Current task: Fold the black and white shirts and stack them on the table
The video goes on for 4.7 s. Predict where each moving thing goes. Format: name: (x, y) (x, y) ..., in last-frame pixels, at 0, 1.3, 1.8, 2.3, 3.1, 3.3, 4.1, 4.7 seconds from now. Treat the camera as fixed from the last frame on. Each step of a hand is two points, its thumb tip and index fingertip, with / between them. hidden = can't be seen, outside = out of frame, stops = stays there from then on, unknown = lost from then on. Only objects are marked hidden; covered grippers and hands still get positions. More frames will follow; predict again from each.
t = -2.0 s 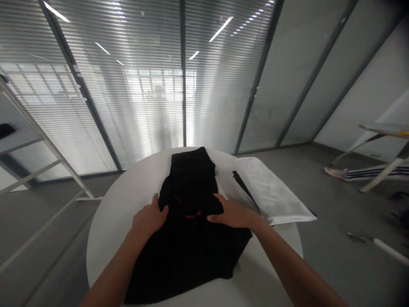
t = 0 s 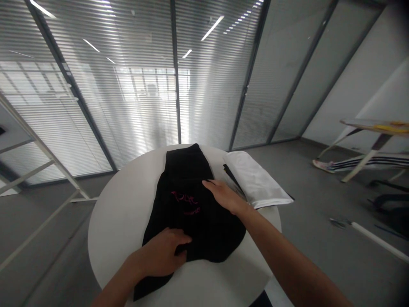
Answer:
black shirt with pink lettering: (189, 217) (183, 215) (183, 214) (184, 214) (190, 217) (191, 215) (191, 208) (191, 199)
left hand: (186, 254)/(193, 252) (169, 217)/(164, 201) (155, 219)/(161, 208) (166, 197)/(161, 192) (176, 177)/(168, 179) (177, 189)/(171, 188) (177, 163)/(172, 169) (173, 156)/(170, 155)
right hand: (203, 180)/(199, 186) (215, 247)/(191, 219) (219, 243)/(203, 226) (206, 197)/(208, 187) (205, 180)/(204, 178) (213, 192)/(208, 192) (202, 161)/(205, 166) (207, 149)/(206, 147)

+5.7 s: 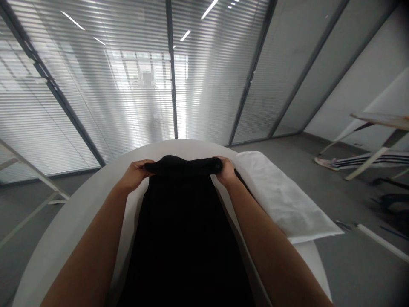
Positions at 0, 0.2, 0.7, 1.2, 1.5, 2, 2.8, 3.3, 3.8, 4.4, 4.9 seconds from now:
black shirt with pink lettering: (184, 232) (183, 236) (182, 237) (183, 238) (184, 240) (184, 240) (183, 242) (181, 237) (180, 237) (180, 230) (176, 230)
left hand: (156, 171)/(157, 167) (154, 176)/(154, 177) (156, 170)/(155, 173) (160, 168)/(160, 165) (158, 169)/(157, 165) (177, 175)/(177, 165) (153, 206)/(152, 198) (157, 179)/(158, 174) (150, 155)/(158, 173) (153, 170)/(151, 160) (149, 168)/(144, 158)
right hand: (210, 164)/(210, 164) (212, 163)/(213, 164) (199, 177)/(205, 169) (205, 172)/(202, 165) (204, 172)/(202, 168) (192, 169)/(197, 161) (200, 188)/(201, 178) (203, 170)/(204, 169) (200, 168)/(195, 166) (205, 162)/(202, 154) (206, 164)/(203, 154)

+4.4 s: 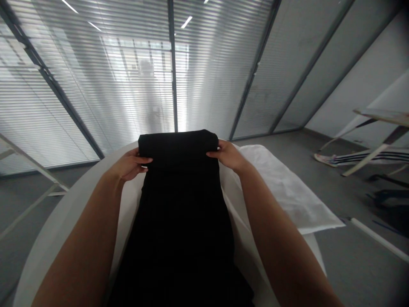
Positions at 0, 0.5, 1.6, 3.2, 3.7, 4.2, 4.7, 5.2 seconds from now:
black shirt with pink lettering: (181, 222) (177, 221) (178, 233) (177, 206) (180, 184) (180, 185) (181, 190) (180, 191)
left hand: (154, 162)/(152, 152) (150, 160)/(145, 150) (161, 174)/(155, 173) (163, 173)/(156, 172) (165, 167)/(157, 155) (167, 207)/(160, 182) (152, 195)/(153, 183) (155, 220)/(158, 209)
right hand: (207, 155)/(205, 147) (208, 157)/(206, 146) (198, 168)/(201, 170) (201, 169)/(205, 165) (202, 161)/(204, 151) (207, 209)/(196, 180) (213, 204)/(205, 187) (222, 211)/(213, 198)

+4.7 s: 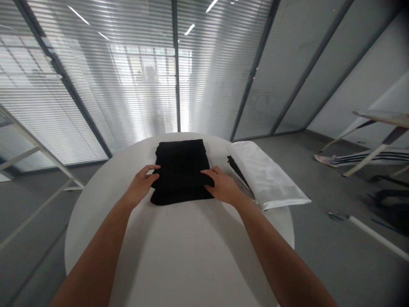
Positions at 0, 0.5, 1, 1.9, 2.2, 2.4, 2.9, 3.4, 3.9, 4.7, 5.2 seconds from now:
black shirt with pink lettering: (182, 173) (182, 175) (182, 180) (185, 205) (186, 206) (185, 206) (188, 219) (188, 220) (188, 200) (187, 194) (187, 193)
left hand: (161, 174)/(161, 168) (163, 193)/(165, 189) (151, 202)/(156, 203) (152, 219)/(151, 217) (160, 187)/(149, 195) (162, 197)/(150, 201) (154, 170)/(150, 178) (161, 172)/(159, 173) (159, 171)/(158, 159) (177, 176)/(177, 166) (167, 174)/(159, 167)
right hand: (208, 185)/(201, 172) (214, 191)/(208, 181) (223, 207)/(201, 193) (221, 221)/(214, 222) (213, 175)/(217, 177) (213, 185)/(214, 178) (215, 168)/(218, 164) (213, 174)/(211, 169) (216, 168)/(215, 163) (198, 188)/(198, 170) (211, 174)/(212, 163)

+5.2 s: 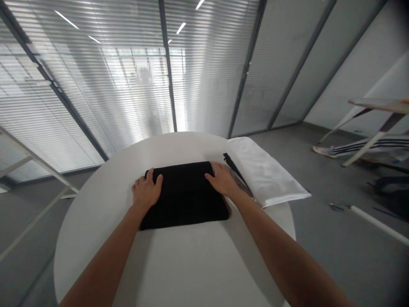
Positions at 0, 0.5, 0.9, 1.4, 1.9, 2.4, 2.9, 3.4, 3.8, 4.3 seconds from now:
black shirt with pink lettering: (183, 195) (181, 193) (179, 182) (177, 198) (178, 197) (177, 198) (173, 199) (182, 215) (240, 187) (259, 167)
left hand: (161, 177)/(153, 170) (149, 182)/(140, 163) (142, 182)/(138, 161) (144, 177)/(152, 174) (174, 187)/(172, 176) (158, 182)/(158, 180) (148, 180)/(150, 184) (145, 183)/(147, 178) stops
right hand: (207, 174)/(207, 162) (207, 175)/(205, 162) (211, 172)/(212, 159) (207, 170)/(201, 169) (183, 187)/(182, 175) (192, 180)/(194, 172) (182, 182)/(181, 170) (187, 206)/(189, 198) (250, 167)/(239, 160) (270, 147)/(268, 156)

